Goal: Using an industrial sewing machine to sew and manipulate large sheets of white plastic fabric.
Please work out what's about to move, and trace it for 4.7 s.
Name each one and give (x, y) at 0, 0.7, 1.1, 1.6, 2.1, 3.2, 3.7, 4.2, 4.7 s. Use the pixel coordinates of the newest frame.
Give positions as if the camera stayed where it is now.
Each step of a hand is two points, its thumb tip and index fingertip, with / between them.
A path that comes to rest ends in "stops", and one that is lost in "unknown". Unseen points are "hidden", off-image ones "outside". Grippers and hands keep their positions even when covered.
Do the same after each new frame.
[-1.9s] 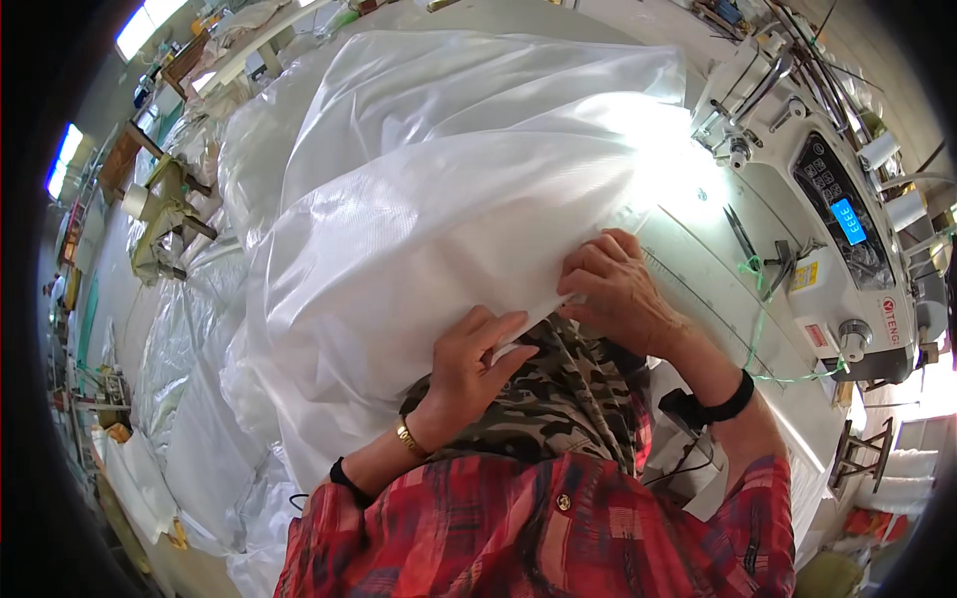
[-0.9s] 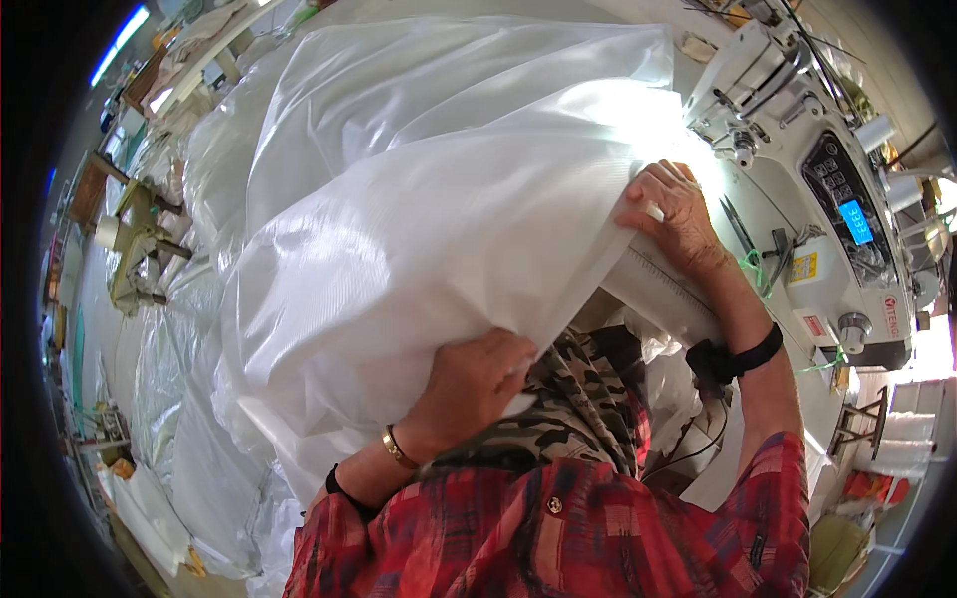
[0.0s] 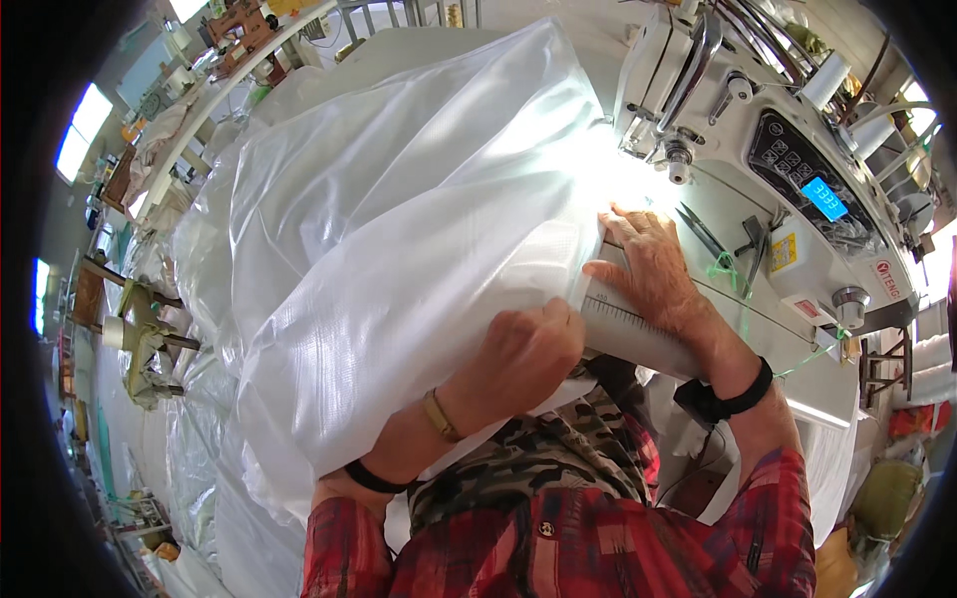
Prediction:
large white plastic sheet: (411, 262) (403, 270) (409, 289) (391, 320) (412, 315) (421, 325) (426, 324) (408, 341) (395, 351)
left hand: (554, 344)/(553, 343) (610, 297)/(600, 257) (481, 425)/(454, 399) (428, 495)/(446, 481) (464, 444)/(461, 440) (506, 455)/(488, 451) (511, 444)/(511, 446) (514, 439)/(520, 432) (548, 460)/(572, 400)
right hand: (583, 270)/(608, 215) (615, 242)/(617, 214) (619, 296)/(619, 276) (614, 331)/(614, 328) (625, 426)/(647, 432) (509, 531)/(530, 515) (498, 523)/(492, 511) (590, 422)/(608, 413) (597, 394)/(605, 385)

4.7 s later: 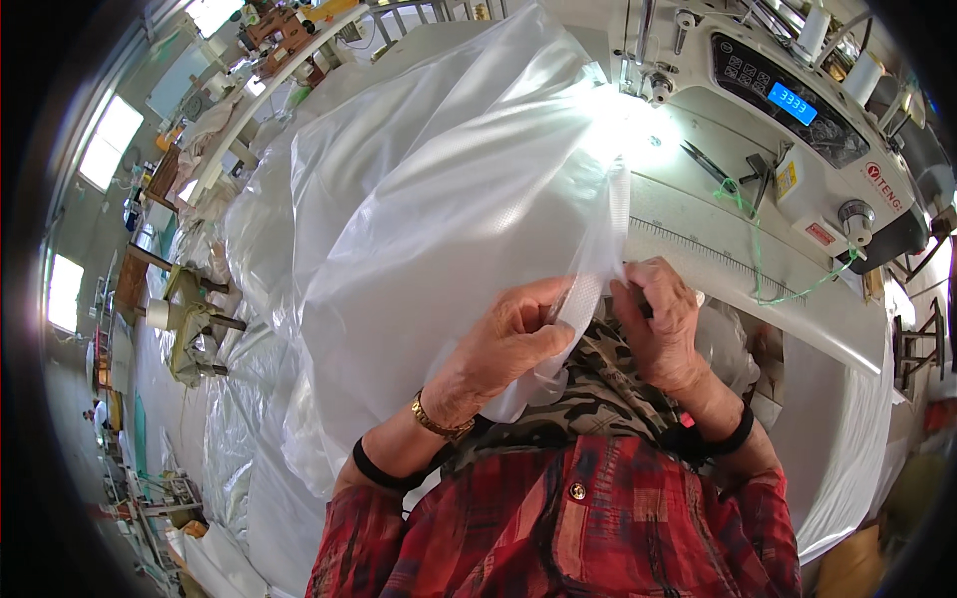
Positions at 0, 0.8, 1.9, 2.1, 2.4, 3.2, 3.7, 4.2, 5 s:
large white plastic sheet: (441, 239) (433, 242) (440, 234) (438, 234) (440, 236) (441, 234) (448, 216) (462, 176) (441, 172)
left hand: (572, 335)/(595, 289) (572, 257)/(567, 280) (560, 303)/(550, 314) (560, 305)/(553, 316) (572, 306)/(556, 283) (554, 296)/(561, 263) (565, 303)/(576, 288) (568, 261)/(572, 253) (607, 170)/(602, 173)
right hand: (618, 287)/(621, 270) (592, 316)/(576, 286) (588, 290)/(572, 281) (588, 295)/(573, 289) (582, 296)/(571, 292) (580, 254)/(583, 239) (592, 195)/(606, 164) (595, 200)/(614, 162) (624, 169)/(622, 159)

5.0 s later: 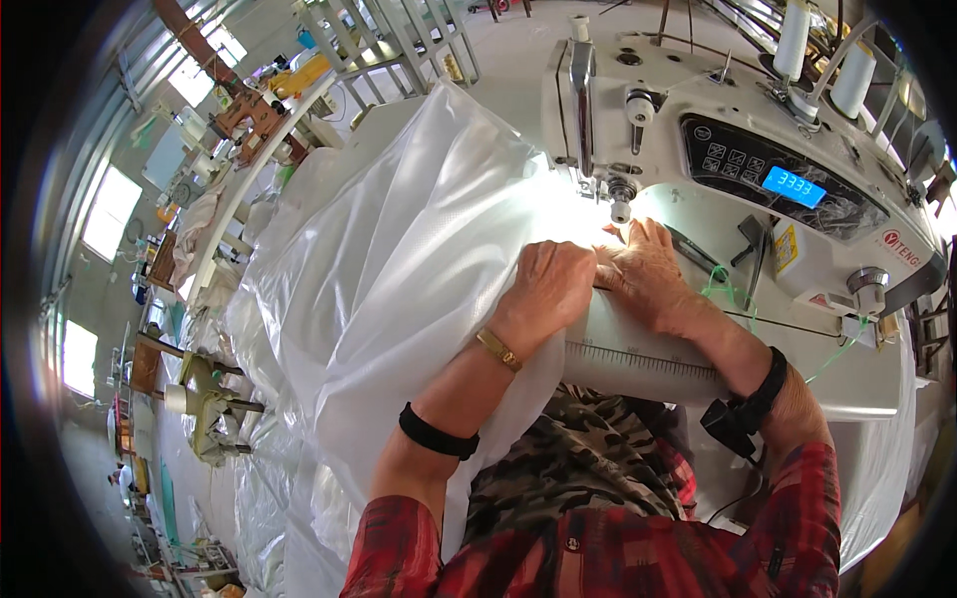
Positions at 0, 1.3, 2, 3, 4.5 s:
large white plastic sheet: (404, 306) (408, 310) (391, 310) (417, 354) (323, 350)
left hand: (579, 274)/(575, 276) (573, 269)/(562, 279) (554, 245)/(559, 231) (273, 390)/(273, 384) (395, 471)/(387, 453)
right hand: (597, 270)/(596, 253) (597, 280)/(596, 251) (602, 284)/(600, 247) (620, 254)/(612, 243) (470, 426)/(474, 398)

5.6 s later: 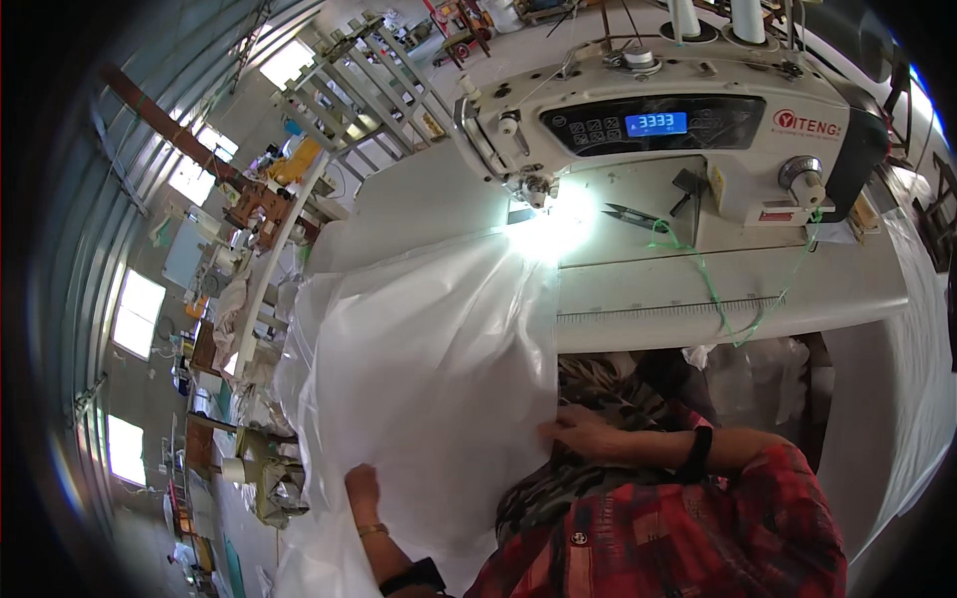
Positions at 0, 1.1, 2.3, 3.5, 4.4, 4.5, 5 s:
large white plastic sheet: (426, 381) (425, 399) (434, 391) (433, 415) (437, 397) (436, 395) (416, 392)
left hand: (372, 469)/(371, 475) (485, 438)/(479, 432) (430, 395)/(426, 397) (521, 429)/(510, 432) (517, 427)/(524, 438) (510, 423)/(516, 438) (463, 414)/(456, 422)
right hand: (537, 430)/(544, 435) (530, 424)/(525, 424) (505, 388)/(502, 388) (538, 464)/(569, 449) (526, 484)/(529, 469) (532, 484)/(535, 471) (484, 393)/(482, 354)

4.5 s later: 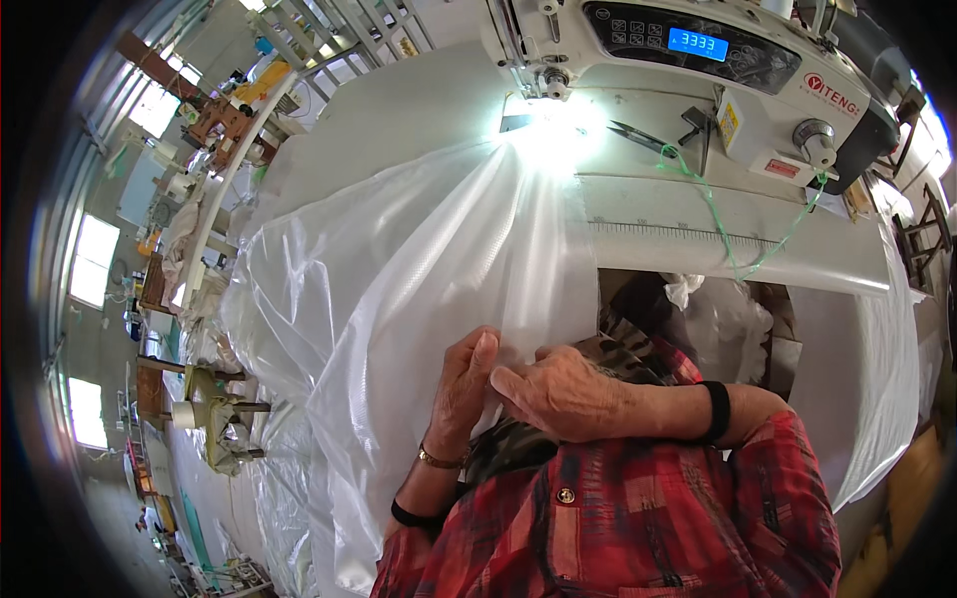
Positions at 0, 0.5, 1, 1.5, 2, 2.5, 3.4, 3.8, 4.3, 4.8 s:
large white plastic sheet: (411, 299) (395, 289) (402, 305) (406, 305) (394, 292) (400, 272) (382, 262) (384, 267) (383, 271) (375, 288)
left hand: (495, 336)/(500, 355) (447, 318)/(438, 327) (538, 355)/(527, 362) (536, 352)/(531, 353) (479, 341)/(474, 354) (509, 359)/(510, 354) (561, 167)/(525, 170) (542, 162)/(527, 168) (541, 169)/(530, 179) (536, 164)/(533, 163)
right hand: (514, 410)/(519, 395) (467, 300)/(469, 255) (582, 318)/(598, 298) (545, 381)/(556, 371) (524, 371)/(521, 350) (560, 293)/(547, 276) (548, 303)/(544, 287) (542, 298)/(536, 286) (534, 307)/(537, 294) (551, 147)/(548, 132)

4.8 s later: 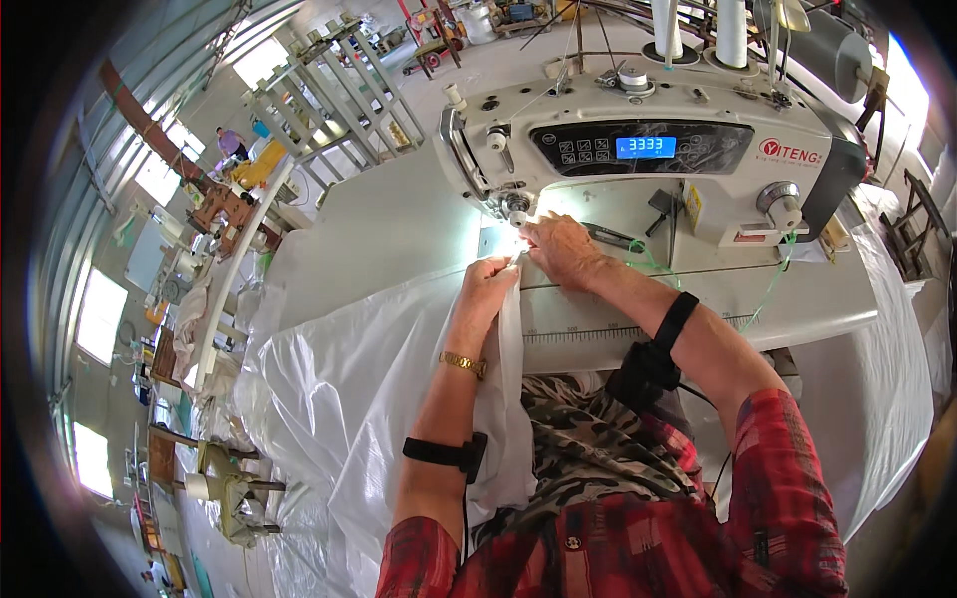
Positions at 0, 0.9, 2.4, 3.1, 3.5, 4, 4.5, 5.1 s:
large white plastic sheet: (381, 396) (386, 400) (390, 398) (391, 399) (388, 413) (408, 435) stops
left hand: (517, 270)/(516, 268) (523, 279)/(516, 262) (522, 277)/(514, 263) (521, 262)/(513, 251) (519, 309)/(515, 306) (514, 484)/(499, 479) (504, 480)/(493, 478) (500, 482)/(507, 488)
right hand: (529, 252)/(526, 237) (521, 247)/(527, 243) (535, 265)/(533, 258) (536, 267)/(539, 259) (559, 366)/(550, 349) (542, 484)/(541, 467) (544, 473)/(548, 460) (512, 517)/(506, 505)

